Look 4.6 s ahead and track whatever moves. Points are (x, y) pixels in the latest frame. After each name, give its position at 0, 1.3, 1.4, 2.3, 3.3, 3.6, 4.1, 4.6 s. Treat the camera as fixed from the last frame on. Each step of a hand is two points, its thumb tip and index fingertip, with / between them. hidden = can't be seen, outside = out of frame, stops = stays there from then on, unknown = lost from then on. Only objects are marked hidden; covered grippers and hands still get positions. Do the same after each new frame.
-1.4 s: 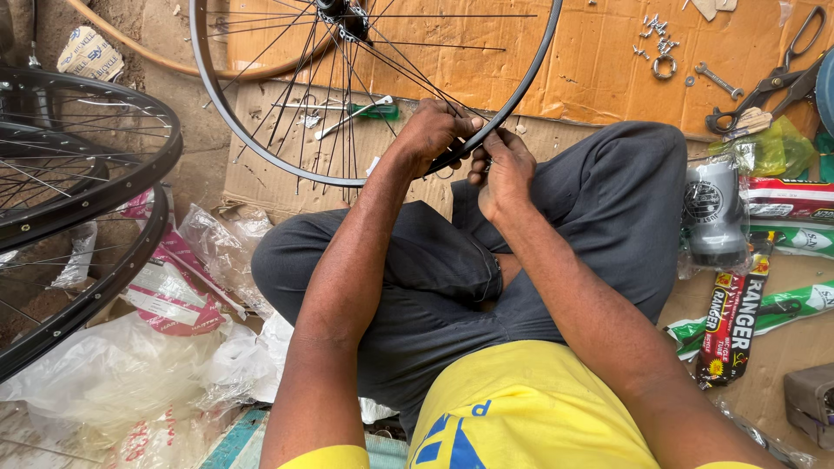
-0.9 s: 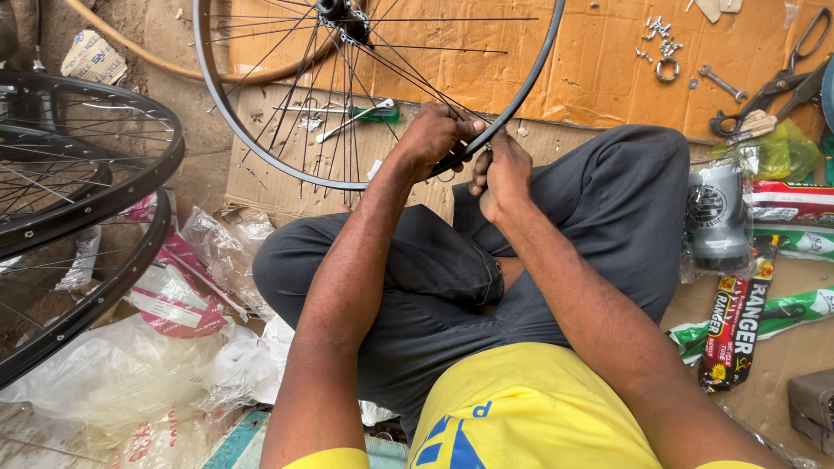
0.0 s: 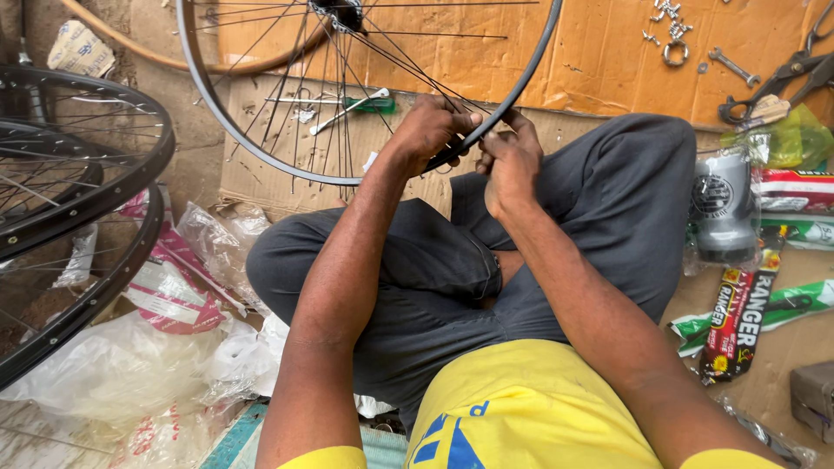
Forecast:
partly laced black bicycle wheel: (361, 23) (356, 37) (354, 36) (347, 42) (346, 46) stops
left hand: (480, 117)/(475, 134) (425, 137)/(396, 130) (421, 119)/(413, 112) (459, 119)/(451, 120) stops
right hand: (490, 140)/(498, 116) (528, 123)/(524, 115) (522, 125)/(523, 114) (489, 155)/(487, 148) (472, 154)/(480, 151) (472, 148)/(483, 146) stops

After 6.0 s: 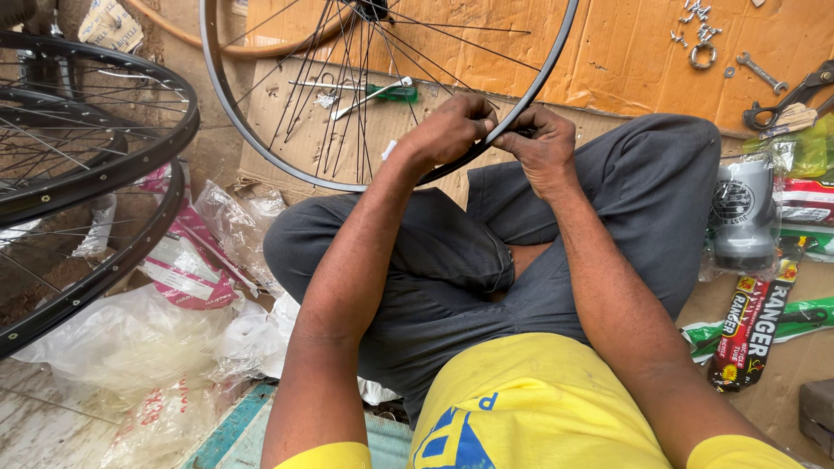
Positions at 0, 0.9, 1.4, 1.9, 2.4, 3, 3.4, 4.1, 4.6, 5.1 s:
partly laced black bicycle wheel: (383, 22) outside outside (381, 5) (367, 20) (371, 6) outside outside (387, 3) (382, 16)
left hand: (497, 122)/(494, 124) (507, 114)/(501, 126) (499, 108)/(477, 126) (477, 96)/(480, 105) (482, 135)/(466, 149) (401, 14)/(392, 19) outside (482, 104)/(482, 121) (500, 97)/(487, 102) (492, 95)/(478, 99)
right hand: (496, 137)/(504, 127) (502, 132)/(507, 121) (504, 133)/(506, 124) (515, 133)/(513, 128) (569, 105)/(569, 92) (551, 98)/(550, 95) (551, 93)/(551, 89) (558, 81)/(561, 72) (530, 134)/(527, 124) (520, 137)/(528, 131)

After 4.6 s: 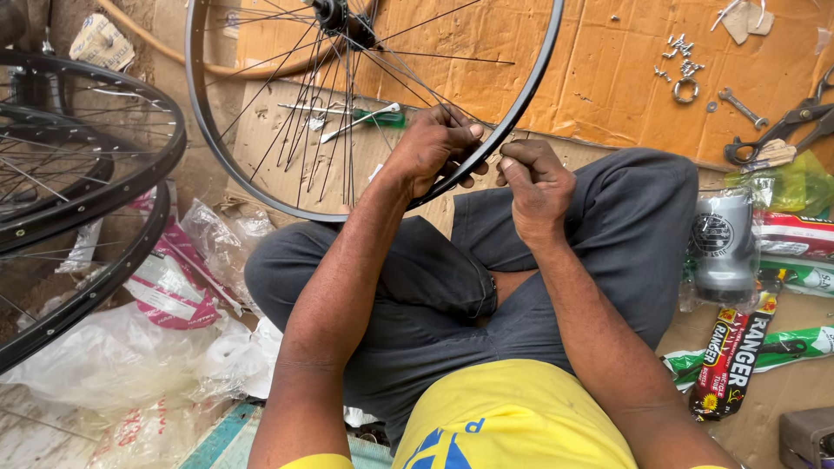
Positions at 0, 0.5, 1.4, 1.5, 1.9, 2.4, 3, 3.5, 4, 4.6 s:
left hand: (478, 127)/(466, 130) (470, 125)/(458, 128) (474, 124)/(463, 128) (475, 124)/(464, 129) (475, 125)/(464, 128) (476, 126)/(466, 131) (484, 150)/(476, 150) (486, 130)/(471, 141) (500, 147)/(497, 151) (493, 144)/(484, 152)
right hand: (507, 163)/(504, 153) (498, 165)/(505, 159) (479, 169)/(482, 172) (480, 164)/(484, 169) (488, 162)/(492, 166) (483, 162)/(497, 156) (485, 161)/(495, 149) (487, 163)/(496, 152) (491, 161)/(498, 149) (493, 158)/(500, 147)

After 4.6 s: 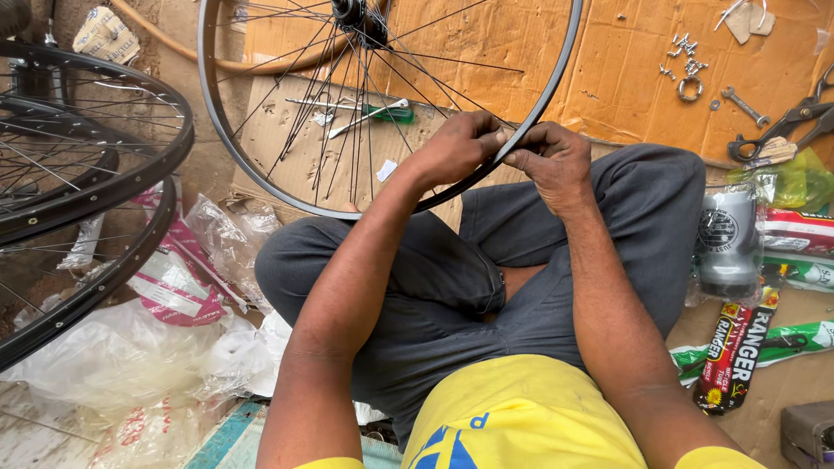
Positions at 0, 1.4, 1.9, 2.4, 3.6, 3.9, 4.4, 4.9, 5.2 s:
partly laced black bicycle wheel: (382, 34) (386, 37) (385, 39) (379, 42) (416, 30) (418, 37) (392, 39) stops
left hand: (509, 142)/(500, 150) (521, 137)/(512, 145) (507, 133)/(487, 160) (505, 135)/(490, 155) (440, 169)/(434, 140) (490, 140)/(481, 127) (501, 132)/(494, 137) (496, 112)/(491, 121) (503, 122)/(503, 133)
right hand: (509, 155)/(516, 145) (508, 157)/(515, 149) (507, 157)/(515, 149) (570, 117)/(575, 108) (575, 126)/(579, 115) (588, 113)/(592, 99) (564, 116)/(561, 115) (548, 148)/(544, 140) (537, 157)/(542, 158)

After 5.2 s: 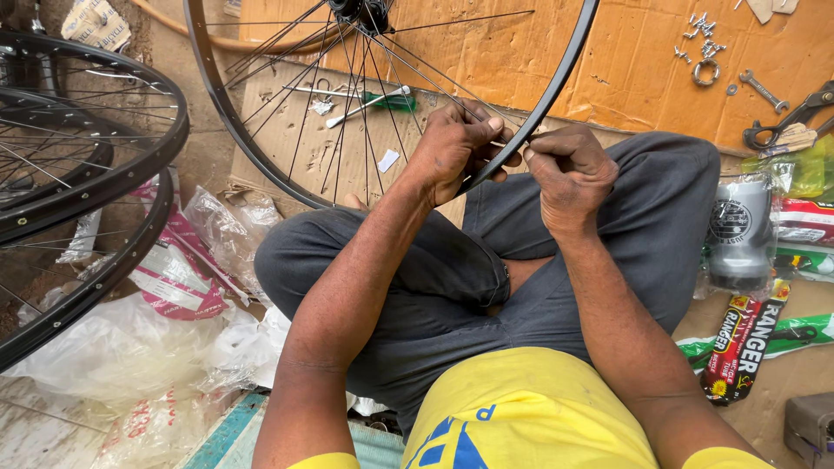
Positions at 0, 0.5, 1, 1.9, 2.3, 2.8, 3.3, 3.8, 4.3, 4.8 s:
left hand: (497, 112)/(497, 124) (496, 115)/(489, 120) (499, 115)/(489, 117) (503, 119)/(491, 123) (502, 124)/(487, 130) (496, 101)/(481, 107) (501, 115)/(490, 125) (493, 121)/(490, 128) (502, 135)/(498, 145) (501, 139)/(500, 146)
right hand: (533, 150)/(538, 152) (513, 156)/(518, 158) (515, 146)/(528, 141) (518, 153)/(523, 151) (512, 147)/(523, 140) (512, 151)/(523, 144) (509, 158)/(521, 148) (506, 157)/(519, 147) (505, 156)/(515, 151) (508, 157)/(516, 159)

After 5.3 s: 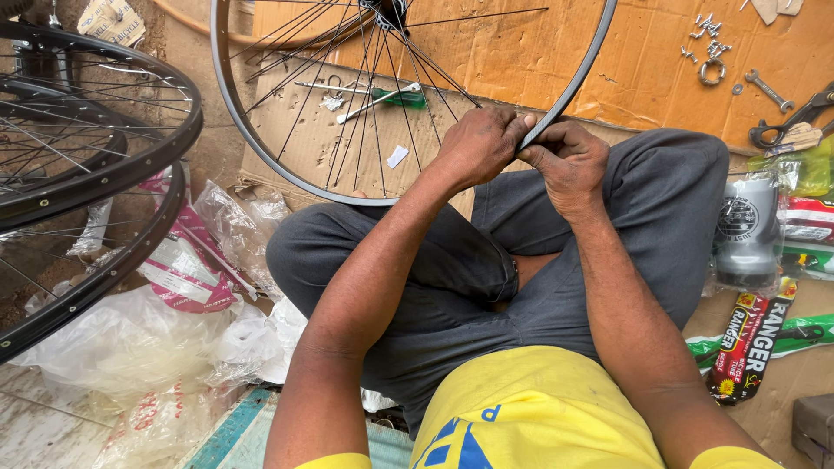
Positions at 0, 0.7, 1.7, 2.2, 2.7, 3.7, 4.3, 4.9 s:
partly laced black bicycle wheel: (404, 22) (401, 12) (404, 11) (408, 7) (417, 7) (379, 2) (384, 8) outside
left hand: (520, 124)/(502, 144) (539, 127)/(533, 140) (469, 61)/(477, 74) (468, 152)/(468, 147) (493, 180)/(473, 185) (399, 54)/(396, 60) (457, 64)/(438, 51) (431, 34)/(430, 43)
right hand: (522, 148)/(531, 140) (520, 147)/(531, 137) (520, 148)/(528, 138) (523, 155)/(524, 155) (518, 140)/(523, 142) (452, 170)/(455, 166) outside (469, 21)/(474, 24)

